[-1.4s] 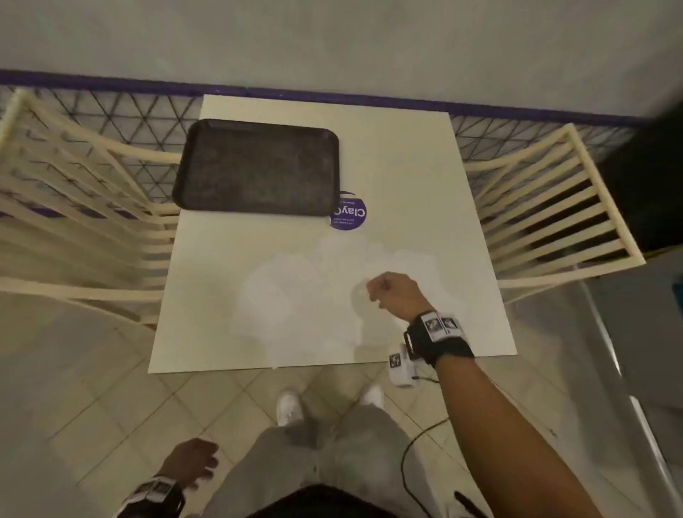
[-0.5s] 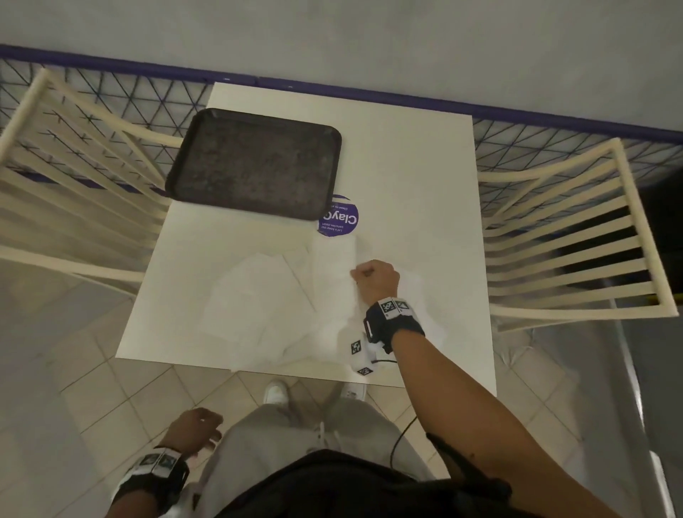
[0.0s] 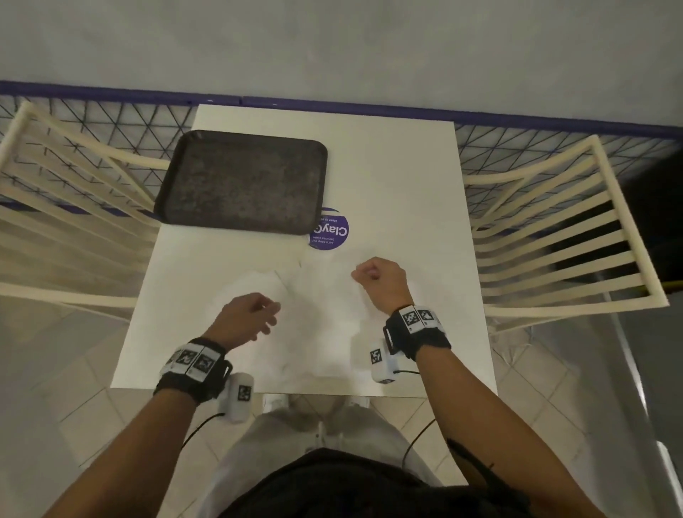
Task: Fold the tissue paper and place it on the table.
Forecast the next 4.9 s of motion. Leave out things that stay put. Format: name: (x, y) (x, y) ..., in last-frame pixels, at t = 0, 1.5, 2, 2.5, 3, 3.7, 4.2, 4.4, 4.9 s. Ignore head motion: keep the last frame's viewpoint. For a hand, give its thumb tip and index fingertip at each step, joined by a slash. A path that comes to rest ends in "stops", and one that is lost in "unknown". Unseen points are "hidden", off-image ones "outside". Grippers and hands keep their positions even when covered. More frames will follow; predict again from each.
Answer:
white tissue paper: (323, 299) (302, 275) (302, 271) (312, 255) (365, 228) stops
white tissue paper: hidden hidden hidden hidden hidden hidden (335, 296) (333, 282) (321, 261)
left hand: (278, 304)/(276, 313) (304, 252)/(306, 246) (292, 241)/(291, 248) (293, 230)/(299, 232) (286, 270)/(292, 273) (283, 279)/(290, 282) (286, 282)/(294, 284) (300, 271)/(305, 276) (305, 258)/(305, 263)
right hand: (354, 273)/(358, 273) (311, 253)/(319, 245) (328, 244)/(330, 245) (333, 255)/(338, 258) (382, 229)/(386, 233) (364, 259)/(367, 266) (353, 277)/(358, 278) (351, 267)/(356, 266) (341, 262)/(348, 260)

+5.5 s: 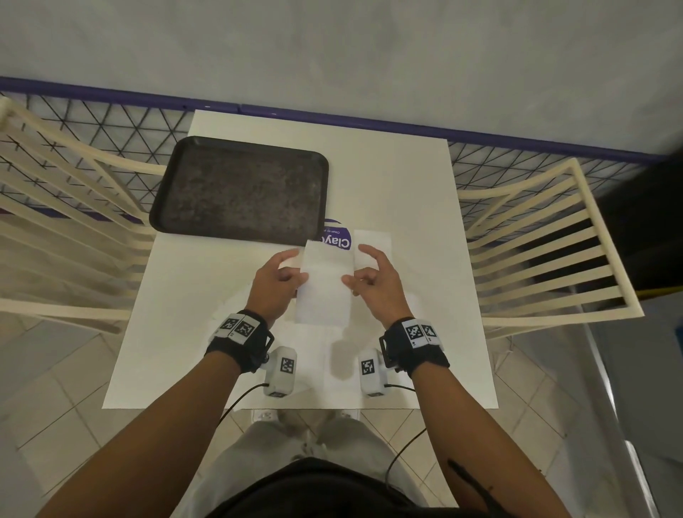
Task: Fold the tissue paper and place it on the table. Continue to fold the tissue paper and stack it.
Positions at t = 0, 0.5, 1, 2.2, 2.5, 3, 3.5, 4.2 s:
white tissue paper: (326, 283) (323, 292) (320, 289) (344, 259) (371, 246) stops
left hand: (303, 275)/(301, 256) (305, 268)/(307, 265) (314, 270)/(314, 269) (302, 260)/(306, 261) (299, 295)/(304, 298) (293, 299)/(298, 302) (285, 309)/(291, 309) (264, 323)/(271, 319)
right hand: (345, 276)/(358, 249) (344, 274)/(341, 269) (324, 269)/(327, 268) (362, 260)/(366, 261) (387, 246)/(390, 249) (385, 248)/(394, 242) (334, 285)/(334, 286) (302, 321)/(303, 321)

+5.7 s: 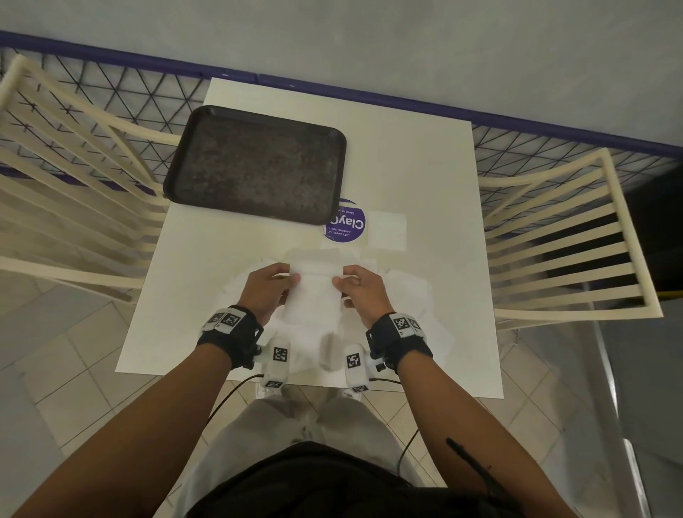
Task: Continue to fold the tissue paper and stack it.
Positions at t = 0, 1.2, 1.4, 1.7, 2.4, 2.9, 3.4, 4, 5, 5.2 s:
white tissue paper: (315, 288) (312, 297) (311, 296) (315, 293) (345, 253) (388, 227) stops
white tissue paper: hidden hidden hidden hidden hidden hidden hidden (360, 317) (352, 283) (349, 287)
left hand: (297, 280)/(300, 274) (305, 276)/(307, 280) (297, 270)/(299, 274) (293, 264)/(297, 268) (302, 255)/(305, 256) (304, 279)/(310, 281) (305, 279)/(312, 282) (330, 310)/(337, 308) (342, 286)/(326, 262) (328, 279)/(330, 269)
right hand: (336, 280)/(339, 275) (311, 277)/(315, 277) (317, 274)/(319, 278) (337, 271)/(336, 272) (365, 255)/(369, 256) (405, 228)/(407, 232) (398, 242)/(397, 242) (383, 300)/(386, 294) (375, 262)/(378, 262) (352, 274)/(371, 240)

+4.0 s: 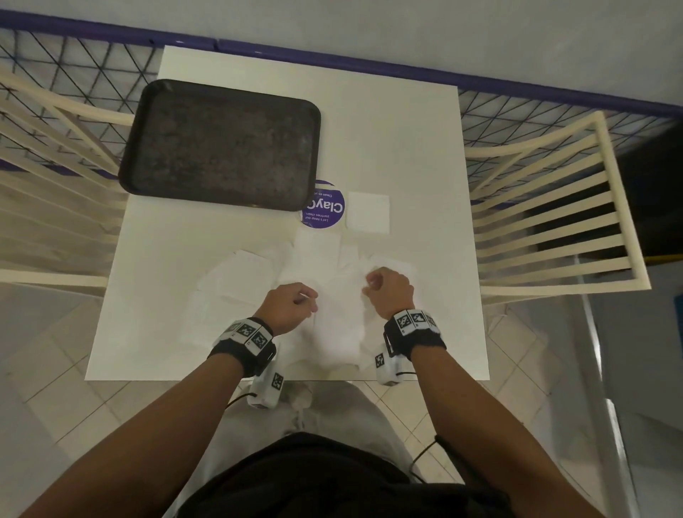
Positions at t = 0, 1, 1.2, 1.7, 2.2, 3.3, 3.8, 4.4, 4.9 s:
white tissue paper: (341, 308) (328, 277) (324, 282) (317, 288) (309, 287) (318, 261) (370, 208) (369, 210) (368, 213)
left hand: (309, 303)/(317, 300) (317, 281)/(300, 255) (302, 273)/(304, 262) (303, 268)/(303, 263) (298, 264)/(299, 265) (286, 245)/(288, 245) (284, 265)/(292, 266) (279, 264)/(287, 266) (294, 281)/(301, 284)
right hand: (365, 288)/(368, 281) (353, 252)/(356, 251) (326, 268)/(346, 229) (327, 270)/(326, 263) (312, 265)/(315, 265) (342, 256)/(345, 261) (387, 208)/(389, 209) (380, 214)/(390, 209) (372, 282)/(362, 273)

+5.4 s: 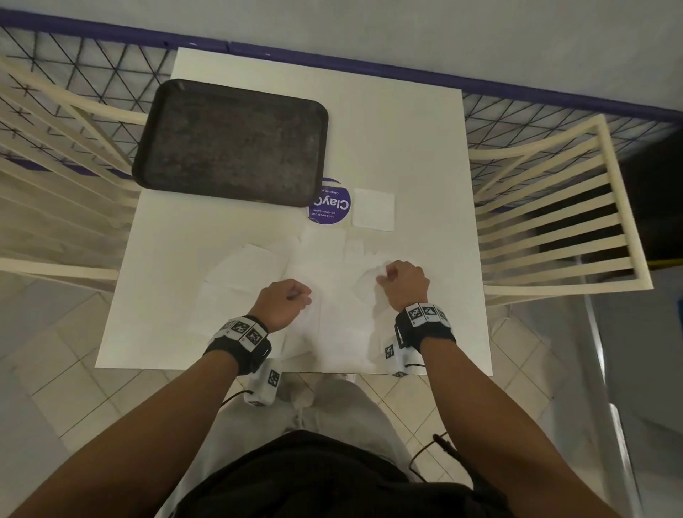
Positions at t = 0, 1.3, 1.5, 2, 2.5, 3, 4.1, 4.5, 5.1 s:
white tissue paper: (369, 294) (322, 258) (320, 257) (324, 276) (313, 277) (310, 276) (373, 204) stops
left hand: (305, 297)/(309, 295) (302, 261)/(303, 259) (299, 260)/(303, 256) (290, 261)/(305, 254) (303, 254)/(305, 259) (287, 248)/(290, 251) (292, 252)/(298, 255) (287, 253)/(294, 254) (295, 259)/(302, 262)
right hand: (380, 277)/(385, 275) (336, 256)/(340, 259) (343, 256)/(343, 253) (348, 250)/(340, 249) (315, 255)/(317, 252) (335, 253)/(335, 253) (390, 202)/(393, 205) (385, 209)/(394, 204) (360, 257)/(356, 256)

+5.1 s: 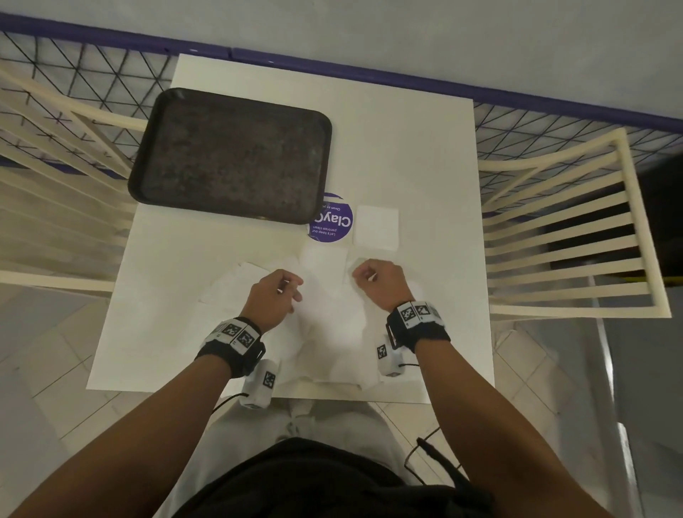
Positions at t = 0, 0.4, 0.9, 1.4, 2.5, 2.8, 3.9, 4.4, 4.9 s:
white tissue paper: hidden (336, 327) (326, 307) (316, 307) (315, 312) (313, 312) (300, 311) (316, 287) (378, 224)
left hand: (292, 282)/(300, 285) (303, 316)/(309, 317) (324, 318)/(302, 322) (293, 289)/(289, 291) (289, 290)/(292, 286) (290, 287)/(293, 290) (277, 279)/(281, 284) (285, 269)/(286, 272) (296, 292)/(298, 297)
right hand: (360, 280)/(356, 278) (354, 312)/(352, 306) (342, 282)/(348, 281) (334, 298)/(343, 302) (337, 292)/(333, 284) (331, 292)/(327, 280) (321, 285)/(322, 289) (336, 284)/(341, 286) (397, 221)/(397, 221)

